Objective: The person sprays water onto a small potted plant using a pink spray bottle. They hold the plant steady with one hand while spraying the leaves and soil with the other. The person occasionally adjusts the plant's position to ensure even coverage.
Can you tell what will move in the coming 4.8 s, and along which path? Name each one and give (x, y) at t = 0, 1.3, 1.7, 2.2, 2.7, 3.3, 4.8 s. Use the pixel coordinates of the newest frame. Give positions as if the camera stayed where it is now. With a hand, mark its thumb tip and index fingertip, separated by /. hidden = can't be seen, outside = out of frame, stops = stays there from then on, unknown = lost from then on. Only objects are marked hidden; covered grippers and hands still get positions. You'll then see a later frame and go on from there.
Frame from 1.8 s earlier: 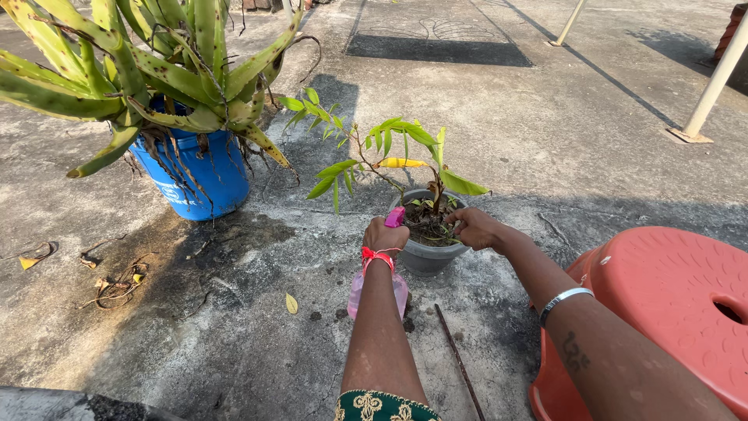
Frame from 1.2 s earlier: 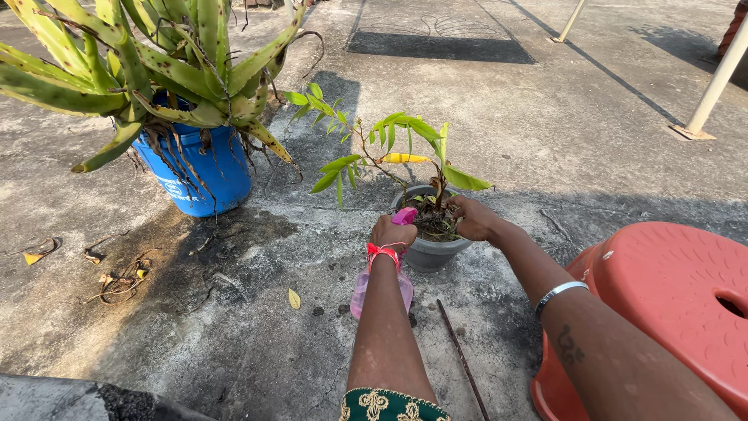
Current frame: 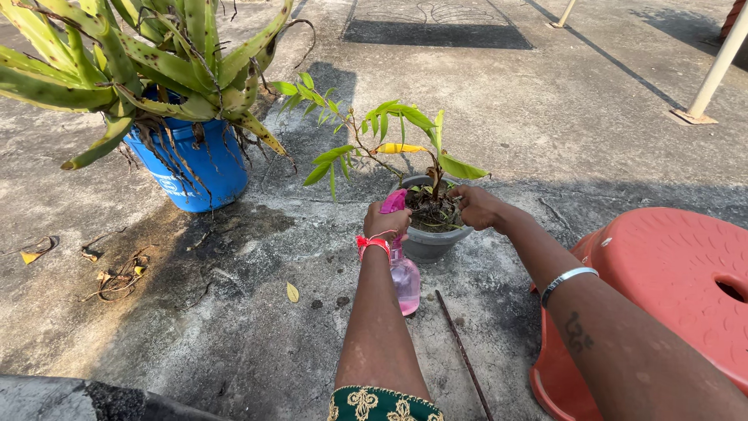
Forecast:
pink spray bottle: (401, 264) (400, 264) (416, 265) (416, 259) (433, 252) (438, 245) (484, 264)
left hand: (408, 212)/(404, 215) (426, 221)/(426, 227) (435, 217)/(437, 212) (423, 213)/(424, 208) (455, 203)/(424, 193) (451, 169)/(448, 196) (408, 206)/(406, 212)
right hand: (472, 223)/(453, 194) (481, 222)/(460, 197) (482, 222)/(460, 197) (465, 231)/(448, 197) (430, 229)/(420, 186) (431, 211)/(429, 198) (451, 220)/(449, 213)

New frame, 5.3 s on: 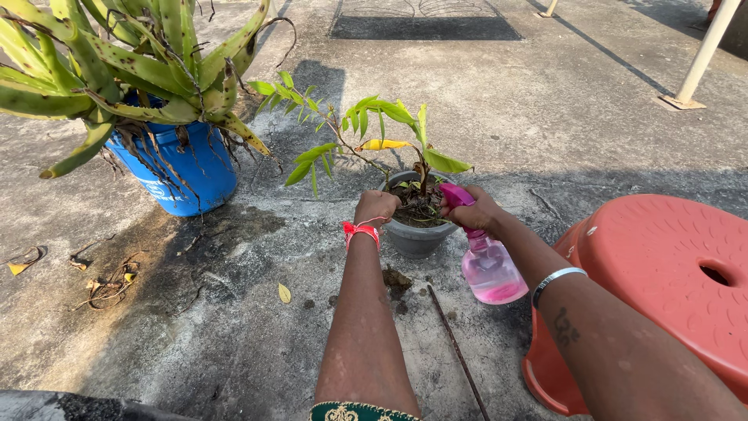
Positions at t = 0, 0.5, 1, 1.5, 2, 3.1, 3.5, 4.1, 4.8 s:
pink spray bottle: (486, 254) (493, 250) (496, 247) (514, 261) (557, 263) (421, 244) (419, 244) (410, 245) (402, 250)
left hand: (396, 202)/(393, 208) (391, 200)/(386, 204) (395, 205)/(389, 207) (395, 205)/(389, 209) (388, 206)/(382, 212) (435, 231)/(418, 190) (435, 224)/(423, 188) (428, 214)/(412, 188) (416, 208)/(407, 203)
right hand: (451, 218)/(445, 201) (462, 212)/(462, 193) (462, 209)/(454, 197) (478, 239)/(464, 217) (515, 242)/(496, 231) (405, 199)/(409, 188) (404, 197)/(410, 186) (398, 206)/(399, 195) (418, 196)/(415, 187)

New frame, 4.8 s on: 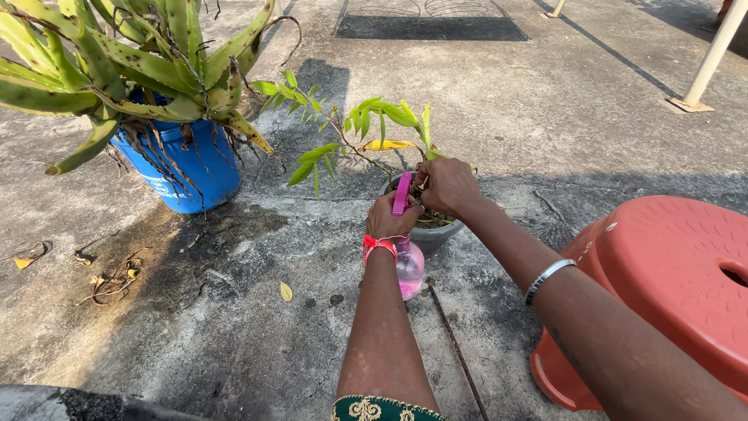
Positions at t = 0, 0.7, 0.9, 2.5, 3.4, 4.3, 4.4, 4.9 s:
pink spray bottle: (407, 251) (401, 258) (397, 258) (394, 250) (456, 257) (530, 232) stops
red plastic stool: (660, 292) (660, 292) (660, 292) (679, 368) (718, 323) stops
left hand: (421, 209)/(412, 204) (415, 209)/(406, 213) (413, 214)/(409, 212) (418, 210)/(407, 205) (457, 184)/(420, 182) (434, 159)/(433, 168) (434, 148)/(431, 162) (427, 186)/(423, 181)
right hand: (423, 198)/(421, 189) (432, 234)/(422, 210) (463, 231)/(462, 209) (634, 228)/(648, 200) (435, 206)/(440, 213) (506, 201)/(486, 181) (505, 201)/(486, 182) (500, 199)/(487, 182)

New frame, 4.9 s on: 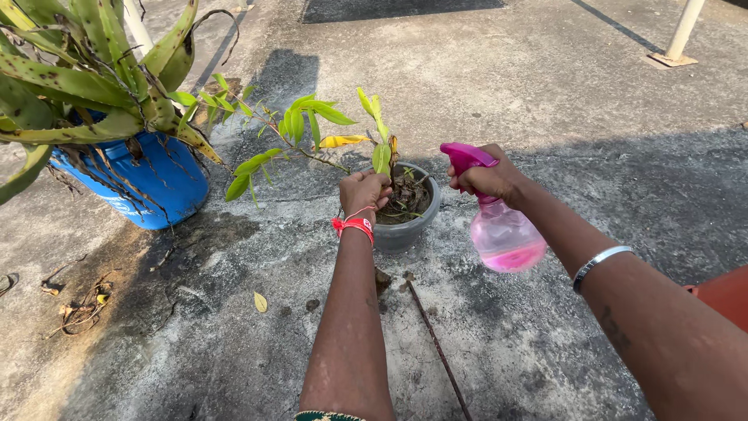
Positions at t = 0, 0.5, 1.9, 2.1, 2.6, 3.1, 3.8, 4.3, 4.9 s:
pink spray bottle: (500, 220) (491, 213) (482, 232) (486, 235) (470, 219) (469, 220) (480, 226) (480, 220) (479, 217)
left hand: (387, 180)/(383, 174) (359, 184)/(353, 175) (386, 152)/(378, 163) (361, 174)/(362, 176) (347, 193)/(344, 196) (358, 195)/(353, 198) (361, 195)/(353, 199) (371, 197)/(341, 184) (360, 195)/(332, 177)
right hand: (463, 187)/(449, 169) (451, 174)/(444, 168) (450, 189)/(462, 173) (452, 190)/(465, 175) (439, 183)/(437, 171) (439, 177)/(443, 176) (431, 184)/(440, 188) (439, 185)/(433, 176) (443, 191)/(429, 171)

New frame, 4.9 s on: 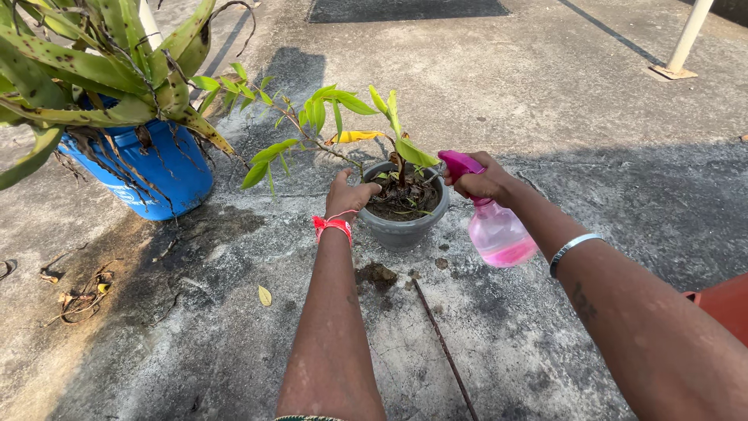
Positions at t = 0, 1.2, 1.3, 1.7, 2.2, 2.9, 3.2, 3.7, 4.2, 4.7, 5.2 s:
pink spray bottle: (493, 219) (526, 221) (522, 216) (502, 212) (491, 220) (464, 208) (442, 209) (379, 196) (316, 210) (271, 245) (275, 241)
left hand: (377, 190)/(348, 171) (381, 192)/(373, 190) (386, 191)/(378, 189) (394, 165)/(389, 174) (423, 159)/(418, 162) (386, 178)/(379, 169) (394, 167)/(392, 164) (367, 203)/(368, 164) (339, 181)/(326, 154) (283, 183)/(285, 171) (304, 179)/(295, 171)
right hand: (459, 191)/(445, 171) (487, 189)/(470, 177) (483, 182)/(468, 169) (466, 181)/(444, 169) (456, 194)/(432, 181) (437, 155)/(432, 153) (409, 155)/(409, 146) (348, 132)/(378, 124) (264, 172)/(313, 153) (389, 166)/(392, 158) (403, 167)/(394, 153)

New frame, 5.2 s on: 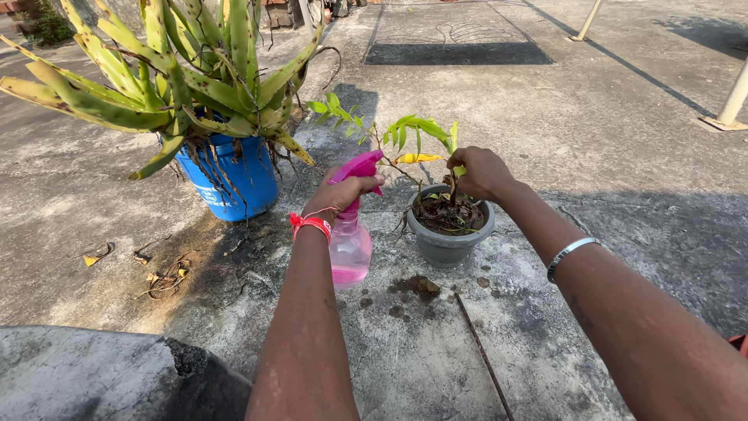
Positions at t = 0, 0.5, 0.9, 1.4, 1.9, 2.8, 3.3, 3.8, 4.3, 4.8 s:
pink spray bottle: (348, 232) (384, 247) (403, 254) (399, 255) (400, 253) (404, 252) (409, 248) (413, 246) (411, 249) (403, 251)
left hand: (379, 181)/(369, 175) (412, 198)/(406, 202) (415, 211)/(412, 205) (411, 206)/(408, 208) (416, 214)/(423, 205) (420, 204)/(426, 206) (426, 206)/(427, 201) (421, 200)/(422, 196) (422, 199)/(417, 202) (421, 204)/(414, 202)
right hand: (460, 181)/(452, 168) (477, 192)/(461, 174) (470, 197)/(459, 180) (482, 203)/(469, 179) (472, 200)/(462, 183) (477, 201)/(462, 181) (464, 202)/(453, 183) (465, 198)/(452, 184) (465, 203)/(454, 194) (471, 201)/(457, 196)

